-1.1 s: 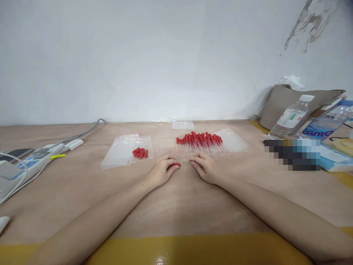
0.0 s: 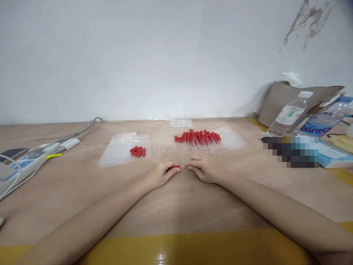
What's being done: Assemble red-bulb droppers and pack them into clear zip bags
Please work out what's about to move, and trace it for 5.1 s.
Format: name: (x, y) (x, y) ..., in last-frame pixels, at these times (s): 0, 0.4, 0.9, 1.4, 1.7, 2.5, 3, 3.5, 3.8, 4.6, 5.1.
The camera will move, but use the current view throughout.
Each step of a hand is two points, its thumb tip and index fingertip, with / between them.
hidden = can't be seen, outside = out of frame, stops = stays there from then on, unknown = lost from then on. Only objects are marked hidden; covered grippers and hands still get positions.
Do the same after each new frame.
red rubber bulb: (177, 167) (177, 169) (176, 157) (179, 132) (180, 136) hidden hidden hidden hidden hidden hidden
clear dropper tube: (185, 166) (185, 170) (185, 162) (181, 141) hidden hidden hidden hidden hidden hidden hidden
red rubber bulb: hidden hidden hidden hidden hidden hidden hidden (149, 150) (160, 148) (173, 160) (175, 165)
clear dropper tube: hidden hidden hidden hidden hidden hidden (191, 148) (195, 152) (191, 154) (184, 161) (184, 165)
left hand: (179, 169)/(182, 169) (181, 172)/(183, 171) (170, 160)/(171, 149) (141, 148)/(137, 147) (139, 150)/(137, 149) (140, 145)/(138, 143) (152, 149)/(156, 150) (151, 152)/(145, 153) (161, 150)/(159, 150) (176, 161)/(178, 161) (178, 166)/(180, 167)
right hand: (190, 167)/(184, 167) (187, 170)/(185, 174) (187, 161)/(184, 165) (179, 138)/(181, 140) (178, 138)/(181, 137) (163, 150)/(164, 145) (195, 154)/(191, 144) (196, 156)/(193, 154) (193, 156)/(192, 159) (189, 163)/(187, 165) (190, 164)/(188, 166)

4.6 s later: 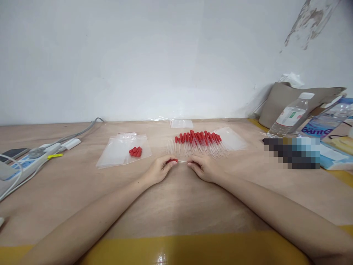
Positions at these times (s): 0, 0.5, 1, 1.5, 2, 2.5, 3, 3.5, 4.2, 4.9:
red rubber bulb: (174, 160) (175, 166) (173, 166) (198, 129) hidden hidden hidden hidden hidden hidden
clear dropper tube: (184, 162) (185, 166) (182, 166) (205, 138) hidden hidden hidden hidden hidden hidden
red rubber bulb: hidden hidden hidden hidden hidden (151, 149) (150, 148) (169, 162) (175, 161) (173, 167)
clear dropper tube: hidden hidden hidden hidden hidden hidden (172, 149) (192, 157) (184, 162) (183, 166)
left hand: (176, 162)/(178, 162) (179, 167)/(180, 168) (178, 167)/(179, 168) (143, 145)/(140, 140) (152, 152)/(152, 147) (149, 148)/(151, 145) (148, 147)/(151, 146) (171, 163)/(173, 159) (176, 163)/(178, 162) (178, 169)/(180, 170)
right hand: (190, 163)/(188, 166) (190, 165)/(188, 167) (184, 164)/(186, 171) (201, 138)/(203, 145) (185, 140)/(188, 141) (172, 147)/(174, 144) (174, 144)/(175, 145) (193, 159)/(190, 156) (190, 164)/(185, 162) (188, 167)/(186, 168)

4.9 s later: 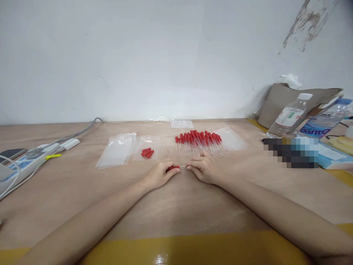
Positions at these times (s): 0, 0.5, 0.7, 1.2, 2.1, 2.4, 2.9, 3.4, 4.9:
red rubber bulb: (174, 167) (174, 169) (174, 167) (185, 146) hidden hidden hidden hidden hidden
clear dropper tube: (184, 166) (183, 169) (183, 168) (192, 153) hidden hidden hidden hidden hidden
red rubber bulb: hidden hidden hidden hidden hidden (151, 151) (151, 153) (152, 148) (173, 161)
clear dropper tube: hidden hidden hidden hidden hidden hidden (172, 140) (195, 155) (182, 163)
left hand: (179, 169)/(181, 170) (180, 170)/(180, 171) (179, 168)/(181, 168) (165, 153)/(165, 148) (150, 147)/(148, 149) (152, 152)/(151, 152) (153, 155)/(152, 152) (152, 151)/(154, 151) (175, 162)/(177, 164)
right hand: (189, 167)/(187, 169) (185, 168)/(187, 174) (185, 166)/(186, 172) (192, 154)/(191, 157) (180, 140)/(182, 144) (169, 146)/(172, 146) (173, 141)/(176, 145) (195, 154)/(197, 157) (187, 164)/(184, 165)

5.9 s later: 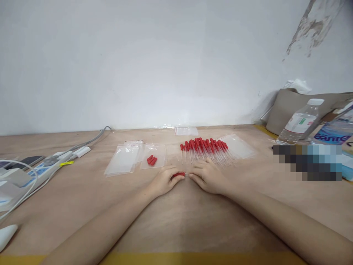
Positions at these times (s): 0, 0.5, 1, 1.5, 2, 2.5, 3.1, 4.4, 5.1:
red rubber bulb: (180, 174) (209, 136) (209, 138) hidden hidden hidden hidden hidden hidden
clear dropper tube: (189, 174) (214, 145) hidden hidden hidden hidden hidden hidden hidden
red rubber bulb: hidden hidden hidden (154, 160) (164, 164) (178, 169) (177, 171) (182, 158) (177, 147)
clear dropper tube: hidden hidden hidden (172, 153) (188, 153) (191, 167) (188, 173) (191, 165) hidden
left hand: (184, 177)/(187, 174) (157, 157)/(157, 155) (157, 161)/(156, 158) (158, 161)/(153, 162) (157, 158)/(154, 163) (176, 170)/(181, 170) (180, 172)/(182, 172) (166, 161)/(165, 155) (154, 159)/(153, 155)
right hand: (191, 175)/(193, 179) (212, 143)/(212, 146) (201, 150)/(199, 152) (174, 152)/(176, 152) (191, 154)/(191, 157) (197, 170)/(193, 169) (192, 176)/(191, 177) (192, 165)/(192, 171) (177, 150)/(180, 153)

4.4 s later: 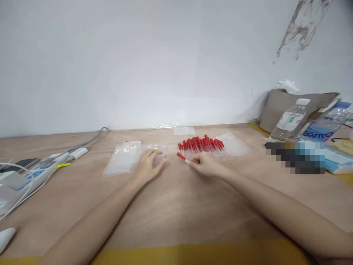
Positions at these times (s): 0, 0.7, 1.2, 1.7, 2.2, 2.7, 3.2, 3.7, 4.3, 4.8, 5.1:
red rubber bulb: (181, 156) (176, 146) stops
red rubber bulb: hidden (151, 157) (149, 156) (171, 162) (174, 165) (175, 167) (176, 175) (177, 166) (180, 145) hidden hidden
clear dropper tube: hidden hidden (167, 158) (188, 153) (185, 166) (184, 169) (185, 174) (186, 170) hidden hidden hidden
red rubber bulb: hidden hidden hidden (148, 161) (148, 161) (148, 161) (148, 161) (148, 161) (149, 160) (149, 157) (159, 158)
left hand: (165, 160)/(164, 154) (153, 158)/(151, 155) (150, 156)/(152, 153) (170, 163)/(174, 163) (175, 167)/(177, 166) (177, 168)/(179, 169) (180, 177)/(181, 176) (176, 172)/(177, 164) (152, 161)/(153, 161) (151, 158)/(152, 158) (160, 160)/(163, 156)
right hand: (190, 163)/(190, 169) (175, 149)/(178, 152) (166, 156)/(167, 157) (191, 157)/(188, 153) (189, 169)/(184, 167) (188, 171)/(184, 171) (189, 173)/(188, 176) (188, 169)/(186, 173) (180, 146)/(184, 149) (168, 156)/(170, 156) (178, 154)/(178, 155)

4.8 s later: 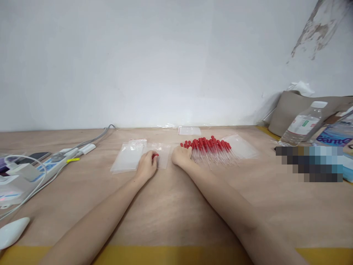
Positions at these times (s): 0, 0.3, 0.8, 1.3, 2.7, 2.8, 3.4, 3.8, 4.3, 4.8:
red rubber bulb: (155, 155) (166, 157) (178, 163) (181, 171) (191, 147) (195, 142) hidden hidden hidden hidden
clear dropper tube: (174, 155) (178, 153) (191, 164) (191, 171) (196, 157) (197, 153) hidden hidden hidden hidden
clear zip bag: (159, 155) (159, 155) (159, 155) (159, 155) (160, 153) (159, 154) (159, 155) (167, 168) (188, 186) (190, 182)
left hand: (156, 156)/(158, 156) (166, 159)/(169, 155) (181, 166)/(183, 164) (184, 172)/(186, 174) (168, 158)/(166, 150) (165, 158)/(162, 151) (168, 162)/(161, 155) (170, 181)/(169, 168) (177, 192)/(190, 186) (182, 193)/(188, 173)
right hand: (174, 155)/(175, 156) (184, 153)/(184, 155) (196, 167)/(190, 164) (194, 171)/(192, 173) (193, 153)/(195, 162) (194, 147)/(196, 155) (190, 148)/(194, 153) (208, 165)/(214, 171) (204, 183)/(198, 182) (208, 197)/(197, 187)

